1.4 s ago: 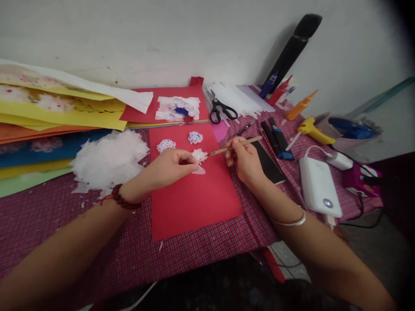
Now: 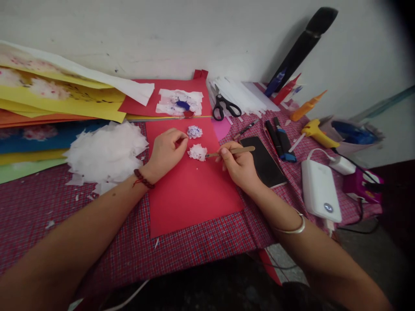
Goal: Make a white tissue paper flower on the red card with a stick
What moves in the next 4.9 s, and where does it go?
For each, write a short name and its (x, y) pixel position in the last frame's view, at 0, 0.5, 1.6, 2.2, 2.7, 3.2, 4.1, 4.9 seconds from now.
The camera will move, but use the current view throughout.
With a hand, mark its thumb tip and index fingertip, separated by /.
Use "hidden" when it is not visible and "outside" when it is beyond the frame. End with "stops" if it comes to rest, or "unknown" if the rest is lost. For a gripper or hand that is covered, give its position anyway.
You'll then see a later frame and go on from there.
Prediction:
wooden stick: (231, 152) (229, 151) (231, 150) (231, 150) (229, 153) (226, 150) (222, 156) (234, 148)
small white tissue square: hidden hidden hidden hidden (172, 158) (187, 154) (197, 152) hidden
left hand: (185, 139)/(187, 143) (187, 144)/(187, 149) (46, 127)/(54, 136) (96, 166)/(97, 172) (171, 159)/(170, 158) (182, 151)/(183, 154) (189, 155)/(190, 156) (187, 146)/(186, 151)
right hand: (222, 149)/(220, 157) (220, 147)/(219, 154) (226, 144)/(224, 151) (225, 144)/(224, 151) (224, 144)/(224, 153) (219, 145)/(219, 150) (215, 153)/(212, 159) (236, 139)/(231, 149)

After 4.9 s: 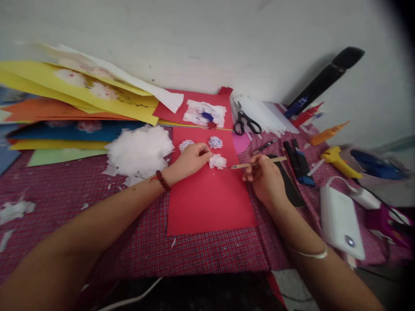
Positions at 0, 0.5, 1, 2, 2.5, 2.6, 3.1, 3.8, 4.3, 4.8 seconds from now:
wooden stick: (258, 163) (252, 165) (250, 165) (248, 163) (250, 163) (250, 162) (252, 168) (266, 164) (252, 165) (252, 165)
small white tissue square: hidden hidden (125, 123) (207, 170) (220, 170) (219, 168) (221, 165) hidden hidden hidden
left hand: (211, 155)/(210, 159) (119, 123)/(114, 135) (125, 116)/(123, 126) (209, 169)/(206, 171) (217, 167)/(217, 170) (215, 166)/(215, 169) (219, 162)/(218, 164) (210, 152)/(210, 157) (163, 150)/(154, 158) (131, 125)/(125, 125)
right hand: (261, 156)/(254, 164) (249, 158)/(244, 166) (248, 159)/(243, 166) (247, 156)/(242, 163) (249, 155)/(244, 161) (250, 154)/(245, 161) (247, 162)/(241, 170) (262, 157)/(253, 165) (248, 158)/(244, 165) (248, 159)/(244, 166)

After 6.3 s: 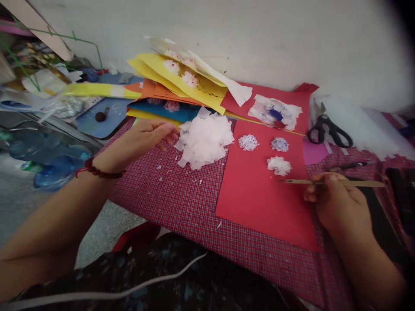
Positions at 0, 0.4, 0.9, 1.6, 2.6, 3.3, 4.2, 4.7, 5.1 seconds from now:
wooden stick: (329, 182) (332, 183) (332, 183) (330, 183) (330, 183) (332, 179) (324, 185) (339, 183) (335, 183)
small white tissue square: hidden hidden hidden hidden (286, 153) (268, 172) (282, 163) hidden hidden
left hand: (177, 129)/(179, 137) (178, 157)/(181, 155) (190, 147)/(190, 148) (193, 153)/(190, 155) (288, 153)/(285, 150) (268, 169)/(267, 172) (274, 161)/(276, 161) (268, 132)/(268, 133) (187, 158)/(186, 159)
right hand: (322, 175)/(317, 180) (317, 177)/(317, 180) (321, 175)/(317, 180) (322, 175)/(314, 180) (324, 173)/(314, 179) (332, 169)/(321, 176) (314, 177)/(302, 180) (340, 175)/(326, 180) (322, 174)/(320, 180)

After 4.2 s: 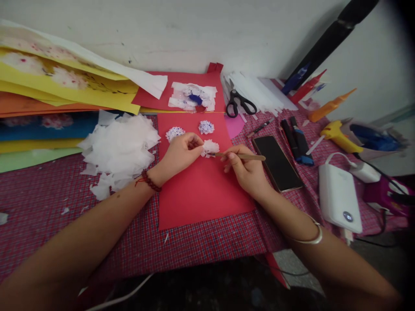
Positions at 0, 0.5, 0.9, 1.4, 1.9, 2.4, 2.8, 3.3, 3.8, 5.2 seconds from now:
wooden stick: (237, 156) (247, 150) (244, 152) (245, 154) (244, 153) (248, 151) (245, 150) (246, 149) (247, 152) (239, 155)
small white tissue square: hidden hidden (98, 197) (98, 197) (99, 195) (152, 170) (206, 147) (212, 154) (214, 149) hidden
left hand: (201, 148)/(203, 147) (175, 125)/(175, 125) (89, 189)/(91, 190) (87, 199)/(87, 202) (97, 196)/(95, 194) (153, 169)/(149, 157) (202, 145)/(201, 146) (209, 156)/(209, 154) (207, 154)/(209, 155) (99, 180)/(101, 181)
right hand: (229, 153)/(224, 158) (245, 144)/(240, 150) (234, 148)/(236, 152) (231, 148)/(235, 153) (234, 149)/(235, 154) (239, 147)/(240, 153) (237, 144)/(237, 152) (239, 142)/(237, 149) (239, 145)/(236, 154) (229, 152)/(232, 157)

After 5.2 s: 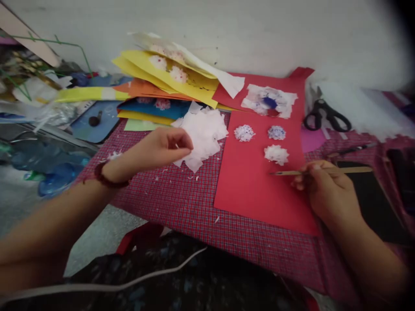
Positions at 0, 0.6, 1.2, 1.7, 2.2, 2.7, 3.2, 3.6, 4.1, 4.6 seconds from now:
wooden stick: (320, 172) (324, 169) (329, 168) (340, 168) (325, 174) (292, 172) (329, 174) (322, 174) (333, 169) (326, 170)
small white tissue square: hidden (207, 149) (279, 154) (277, 160) (283, 155) hidden hidden hidden hidden hidden
small white tissue square: hidden hidden hidden hidden hidden hidden hidden hidden (200, 139) (283, 150)
left hand: (190, 151)/(191, 152) (204, 146)/(201, 149) (277, 151)/(274, 154) (268, 158)/(270, 159) (272, 153)/(271, 154) (264, 149)/(267, 151) (220, 114)/(217, 120) (183, 166)/(177, 166) (203, 143)/(198, 143) (276, 149)/(276, 151)
right hand: (306, 164)/(307, 171) (311, 161)/(309, 169) (324, 159)/(315, 167) (337, 157)/(326, 166) (313, 166)/(304, 171) (295, 179)/(287, 180) (313, 166)/(311, 171) (305, 167)/(301, 172) (333, 159)/(322, 166) (316, 163)/(304, 169)

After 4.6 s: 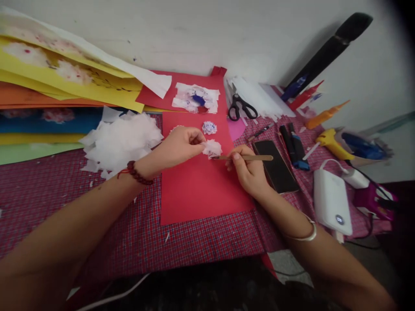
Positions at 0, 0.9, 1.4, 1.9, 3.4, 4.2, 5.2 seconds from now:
wooden stick: (243, 157) (258, 160) (239, 162) (221, 179) (246, 159) (248, 159) (249, 157)
small white tissue square: hidden hidden hidden hidden (97, 188) (82, 178) (185, 189)
left hand: (205, 147)/(205, 150) (207, 156)/(208, 159) (207, 154)/(209, 155) (201, 146)/(202, 149) (81, 185)/(106, 174) (77, 179)/(77, 184) (180, 184)/(171, 194)
right hand: (235, 153)/(230, 160) (248, 153)/(240, 161) (229, 160)/(224, 163) (214, 174)/(213, 174) (234, 155)/(234, 160) (235, 154)/(234, 159) (239, 151)/(233, 159)

